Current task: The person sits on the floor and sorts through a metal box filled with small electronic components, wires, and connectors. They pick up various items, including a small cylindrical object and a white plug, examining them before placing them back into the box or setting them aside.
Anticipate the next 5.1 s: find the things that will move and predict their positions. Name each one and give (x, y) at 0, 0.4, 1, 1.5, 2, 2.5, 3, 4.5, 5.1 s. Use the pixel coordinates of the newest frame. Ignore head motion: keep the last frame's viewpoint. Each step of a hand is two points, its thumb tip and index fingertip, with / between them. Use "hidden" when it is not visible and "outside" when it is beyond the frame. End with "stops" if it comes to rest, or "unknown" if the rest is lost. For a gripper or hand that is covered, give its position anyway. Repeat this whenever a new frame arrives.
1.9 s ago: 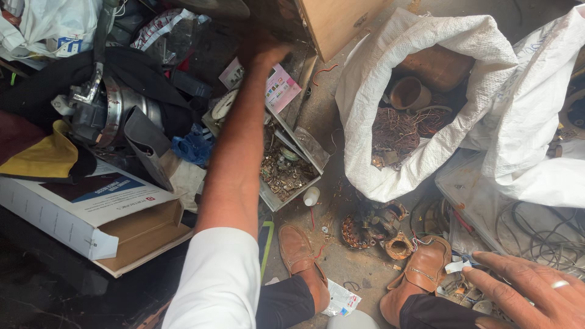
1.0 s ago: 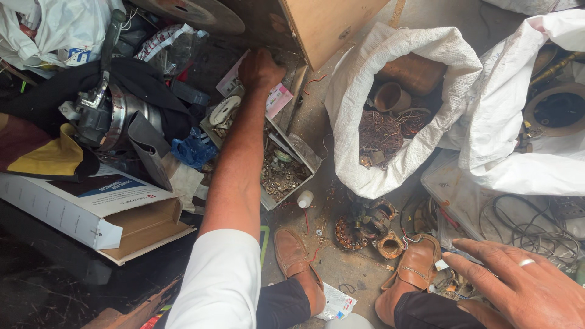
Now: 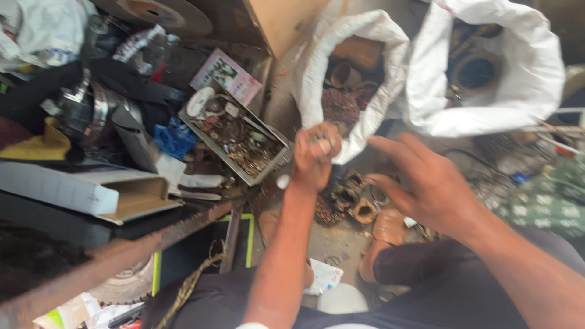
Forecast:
small cylindrical metal fitting: (320, 142) (335, 220) (308, 245) (328, 220) (332, 222) (343, 213) (355, 213) hidden hidden
left hand: (324, 147)/(328, 149) (335, 216)/(349, 209) (301, 246)/(318, 238) (311, 216)/(326, 214) (317, 220)/(331, 212) (322, 225)/(329, 214) (279, 240)/(299, 201) (276, 249)/(290, 218) (308, 166)/(312, 154)
right hand: (374, 184)/(371, 140) (346, 228)/(340, 213) (365, 212)/(364, 204) (344, 234)/(341, 204) (339, 237)/(337, 216) (350, 220)/(341, 199) (365, 208)/(347, 200) (491, 127)/(461, 115) (380, 223)/(373, 198)

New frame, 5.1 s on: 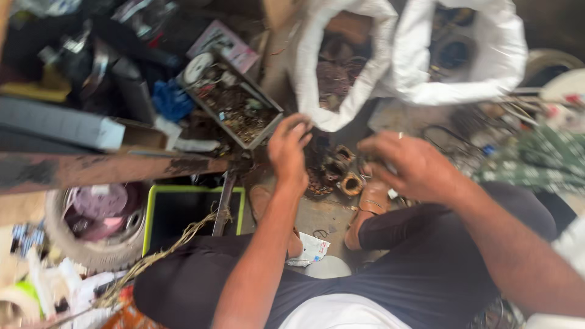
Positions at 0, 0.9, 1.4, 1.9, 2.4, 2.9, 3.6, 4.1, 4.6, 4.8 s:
small dark metal scrap piece: hidden hidden hidden hidden hidden hidden hidden (345, 107) (373, 112) (383, 114)
left hand: (300, 127)/(304, 116) (222, 26)/(210, 27) (224, 31)/(211, 23) (227, 27)/(224, 23) (225, 33)/(222, 24) (231, 35)/(228, 26) (249, 38)/(233, 33) (361, 108)/(361, 108) (345, 219)/(346, 204) (337, 231)/(334, 215)
right hand: (369, 169)/(362, 147) (389, 206)/(373, 187) (389, 200)/(372, 187) (389, 199)/(372, 185) (391, 203)/(373, 185) (390, 202)/(372, 182) (389, 212)/(372, 177) (380, 125)/(373, 131) (339, 187)/(330, 194) (333, 200)/(325, 203)

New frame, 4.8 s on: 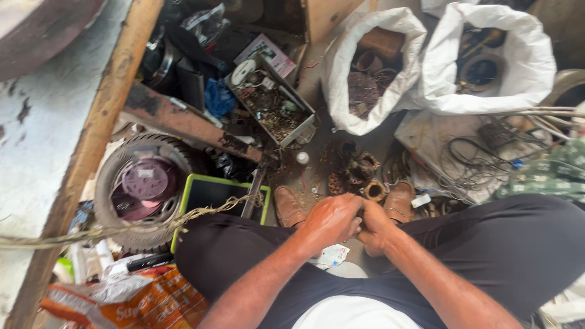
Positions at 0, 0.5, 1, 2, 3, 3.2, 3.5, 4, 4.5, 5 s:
green-tarnished brass oil lamp: hidden hidden hidden hidden (277, 110) (297, 131) (322, 165) (328, 168) (338, 159) (345, 172)
small dark metal scrap piece: (406, 122) (426, 129) hidden hidden hidden hidden hidden hidden hidden hidden
left hand: (359, 222)/(357, 207) (329, 209)/(334, 182) (334, 231)/(333, 225) (328, 224)/(328, 216) (332, 203)/(318, 184) (343, 184)/(316, 151) (340, 180)/(320, 138) (346, 182)/(338, 154) (351, 180)/(342, 158) (354, 190)/(343, 182)
right hand: (352, 201)/(345, 203) (432, 124)/(427, 121) (328, 158)/(327, 154) (289, 109)/(287, 104) (287, 112)/(285, 103) (316, 138)/(312, 127) (339, 174)/(338, 162) (344, 179)/(340, 153) (361, 163)/(348, 141) (355, 153)/(332, 160)

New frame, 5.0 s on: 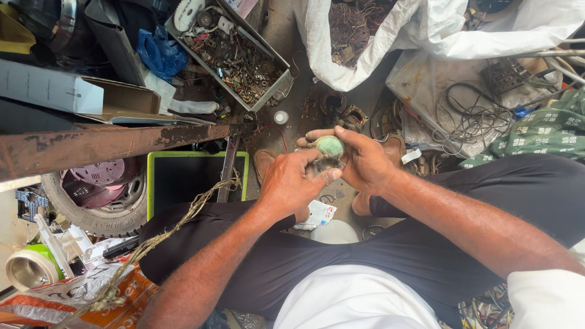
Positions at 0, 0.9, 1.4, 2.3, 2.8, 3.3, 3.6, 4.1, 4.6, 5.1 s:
green-tarnished brass oil lamp: (328, 151) (329, 146) (331, 152) (316, 149) (322, 145) (330, 134) (334, 137) (325, 132) (325, 138) (367, 99)
left hand: (338, 175)/(327, 161) (335, 172)/(304, 160) (338, 173)/(329, 131) (302, 137)/(310, 140) (310, 137)/(308, 146) (323, 152)/(315, 117) (326, 158)/(313, 121) (312, 145)/(323, 149) (309, 140)/(318, 160) (310, 142)/(319, 151)
right hand: (340, 127)/(312, 135) (347, 122)/(322, 133) (346, 126)/(321, 140) (342, 136)/(324, 150) (341, 131)/(325, 142) (347, 119)/(334, 133) (347, 123)/(333, 137) (352, 108)/(326, 131) (342, 139)/(321, 124) (394, 88)/(358, 100)

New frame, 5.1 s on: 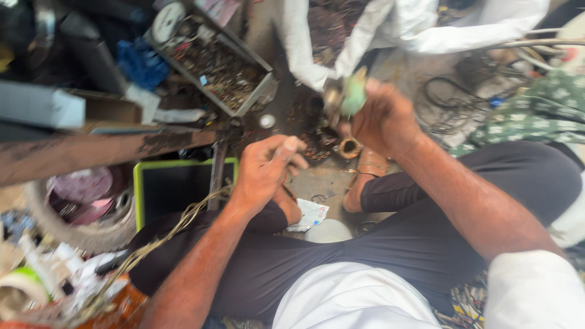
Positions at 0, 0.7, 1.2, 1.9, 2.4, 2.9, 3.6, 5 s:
green-tarnished brass oil lamp: (346, 95) (455, 26) hidden hidden hidden hidden hidden hidden
left hand: (293, 142)/(304, 150) (279, 163)/(292, 168) (262, 139)/(269, 134) (192, 118)/(212, 136) (186, 118)/(206, 135) (201, 133)/(214, 147) (217, 126)/(227, 135) (253, 96)/(262, 102)
right hand: (371, 83)/(338, 97) (463, 38)/(445, 26) unknown

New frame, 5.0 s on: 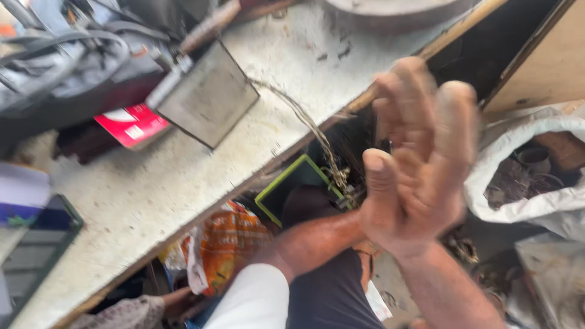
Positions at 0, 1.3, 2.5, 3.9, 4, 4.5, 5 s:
grey metal box of scrap parts: (454, 159) (454, 159) (454, 159) (437, 151) (444, 159) (478, 215) (489, 224)
left hand: (445, 178)/(445, 186) (429, 204)/(427, 214) (461, 225)/(449, 229) (415, 198)/(411, 201) (417, 209)/(411, 212) (423, 278)/(425, 269) (419, 273)/(418, 247)
right hand: (404, 157)/(445, 112) outside/(568, 282) (491, 288)/(489, 254) (497, 277)/(497, 250) (506, 267)/(508, 244) (490, 253)/(490, 227) (479, 288)/(485, 242)

